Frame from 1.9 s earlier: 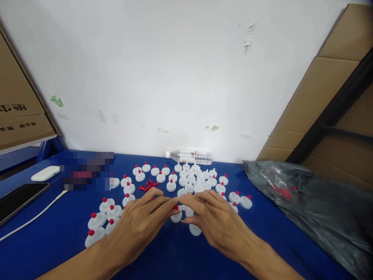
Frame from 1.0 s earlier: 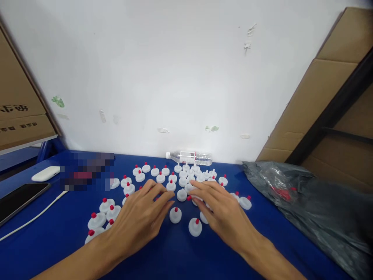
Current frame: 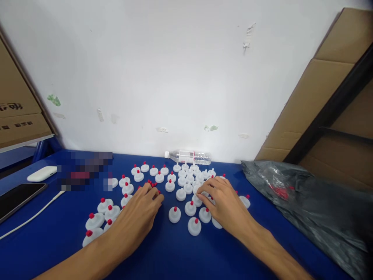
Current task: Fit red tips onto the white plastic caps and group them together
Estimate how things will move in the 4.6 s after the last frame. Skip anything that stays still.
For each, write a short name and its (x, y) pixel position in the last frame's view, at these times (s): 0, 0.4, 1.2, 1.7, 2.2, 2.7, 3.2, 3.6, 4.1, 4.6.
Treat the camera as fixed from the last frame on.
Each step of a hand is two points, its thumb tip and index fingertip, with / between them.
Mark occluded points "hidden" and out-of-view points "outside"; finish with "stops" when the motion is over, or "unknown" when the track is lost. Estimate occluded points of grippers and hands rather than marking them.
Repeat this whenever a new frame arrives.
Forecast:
white plastic cap: hidden (199, 188) (191, 208) (188, 210) (188, 207) (186, 214) (185, 218) (190, 207) (187, 213) (193, 209)
left hand: (154, 203)/(160, 207) (166, 201)/(168, 203) (170, 220)/(185, 220) (170, 218)/(182, 218) (172, 212)/(180, 215) (167, 216)/(181, 217) (167, 214)/(184, 218) (174, 212)/(181, 209) (166, 216)/(177, 224) (173, 211)/(180, 214)
right hand: (201, 194)/(198, 196) (203, 187)/(204, 189) (189, 214)/(186, 210) (191, 213)/(183, 206) (197, 210)/(176, 206) (195, 218)/(170, 215) (194, 223)/(173, 220) (186, 220)/(185, 197) (189, 222)/(183, 223) (198, 208)/(184, 205)

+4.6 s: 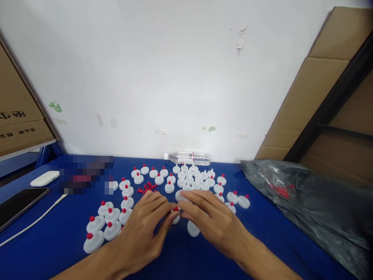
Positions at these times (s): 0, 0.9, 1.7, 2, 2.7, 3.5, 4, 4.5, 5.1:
white plastic cap: (189, 209) (199, 204) (193, 206) stops
white plastic cap: hidden (192, 194) (194, 190) (194, 193) (187, 207) (190, 209) (187, 218) (184, 221) (208, 204)
left hand: (170, 213)/(178, 215) (155, 199)/(158, 202) (157, 197)/(161, 202) (159, 196)/(171, 191) (163, 205)/(177, 204) (163, 212)/(176, 208) (165, 214)/(175, 216) (163, 218)/(173, 225) (146, 213)/(153, 212)
right hand: (195, 209)/(181, 206) (199, 192)/(196, 191) (197, 197)/(193, 194) (193, 201)/(187, 182) (190, 218)/(184, 202) (194, 215)/(185, 201) (190, 225)/(183, 210) (188, 225)/(176, 215) (204, 188)/(200, 186)

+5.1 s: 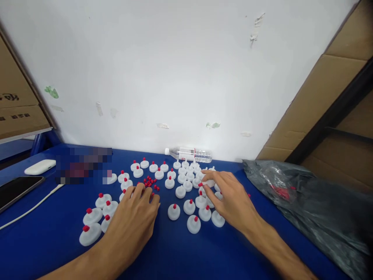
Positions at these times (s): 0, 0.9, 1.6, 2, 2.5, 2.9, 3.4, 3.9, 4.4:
white plastic cap: hidden hidden (203, 191) (203, 183) (196, 190) (189, 205) (189, 209) (186, 212) (185, 213)
left hand: (146, 208)/(152, 207) (144, 209)/(159, 205) (156, 201)/(163, 204) (159, 195)/(172, 189) (161, 198)/(178, 191) (162, 206)/(181, 205) (164, 208)/(184, 206) (164, 207)/(176, 214) (164, 210)/(177, 220)
right hand: (207, 185)/(203, 183) (201, 191)/(200, 194) (203, 188)/(204, 198) (206, 188)/(198, 181) (197, 200)/(187, 181) (190, 213)/(178, 192) (190, 214)/(180, 196) (188, 216)/(178, 205) (194, 215)/(173, 215)

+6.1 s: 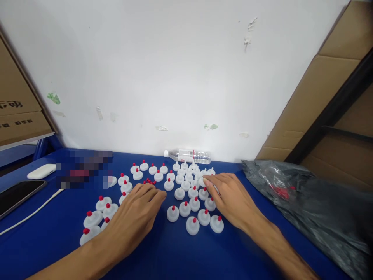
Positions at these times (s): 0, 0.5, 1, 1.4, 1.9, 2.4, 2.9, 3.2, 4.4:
white plastic cap: (204, 182) (201, 180) (189, 201) (190, 201) (185, 211) (180, 214) (179, 217) (193, 190) hidden
small red tip: hidden hidden hidden hidden hidden (169, 214) (181, 194) (186, 186) hidden
left hand: (152, 200)/(163, 202) (163, 203)/(172, 202) (166, 208)/(178, 200) (164, 207)/(178, 201) (160, 210)/(175, 212) (158, 214)/(172, 222) (160, 214)/(172, 224) (163, 198)/(169, 191) (143, 204)/(156, 198)
right hand: (208, 182)/(204, 186) (203, 185)/(197, 176) (193, 209)/(181, 191) (192, 210)/(182, 192) (192, 214)/(180, 208) (193, 216)/(174, 222) (191, 219)/(175, 231) (203, 197)/(185, 191) (189, 207)/(180, 193)

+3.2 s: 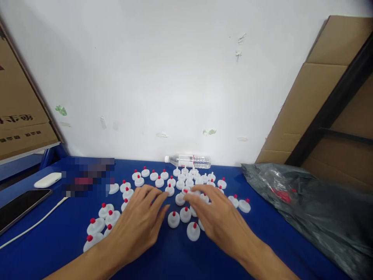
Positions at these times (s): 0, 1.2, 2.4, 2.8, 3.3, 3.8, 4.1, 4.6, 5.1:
white plastic cap: hidden hidden (191, 205) (186, 209) (183, 218) (179, 204) (161, 202) hidden hidden
small red tip: (185, 191) hidden hidden hidden (194, 193) stops
small red tip: hidden hidden hidden hidden (172, 215) (172, 205) hidden hidden hidden
left hand: (164, 204)/(170, 197) (144, 210)/(158, 204) (164, 205)/(172, 200) (166, 210)/(176, 206) (162, 213)/(173, 219) (163, 207)/(174, 202) (147, 202)/(163, 200) (161, 205)/(162, 204) (159, 206)/(163, 208)
right hand: (202, 202)/(184, 196) (188, 212)/(180, 198) (191, 211)/(179, 198) (189, 216)/(181, 210) (190, 223)/(187, 233) (189, 215)/(183, 216) (204, 189)/(198, 185) (198, 197)/(192, 185) (197, 198)/(192, 185)

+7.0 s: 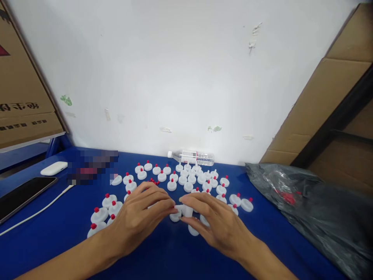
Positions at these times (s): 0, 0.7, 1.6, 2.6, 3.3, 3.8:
white plastic cap: (186, 210) (185, 212) (202, 179) hidden hidden hidden
small red tip: (175, 208) (173, 213) (202, 172) hidden hidden hidden
left hand: (172, 207)/(176, 209) (171, 212)/(172, 226) (164, 201)/(163, 201) (148, 202)/(163, 200) (147, 204)/(164, 206) (153, 209)/(177, 208)
right hand: (188, 217)/(182, 199) (188, 224)/(179, 217) (206, 187)/(197, 177) (206, 188)/(197, 181) (205, 188)/(199, 180) (206, 187)/(202, 175)

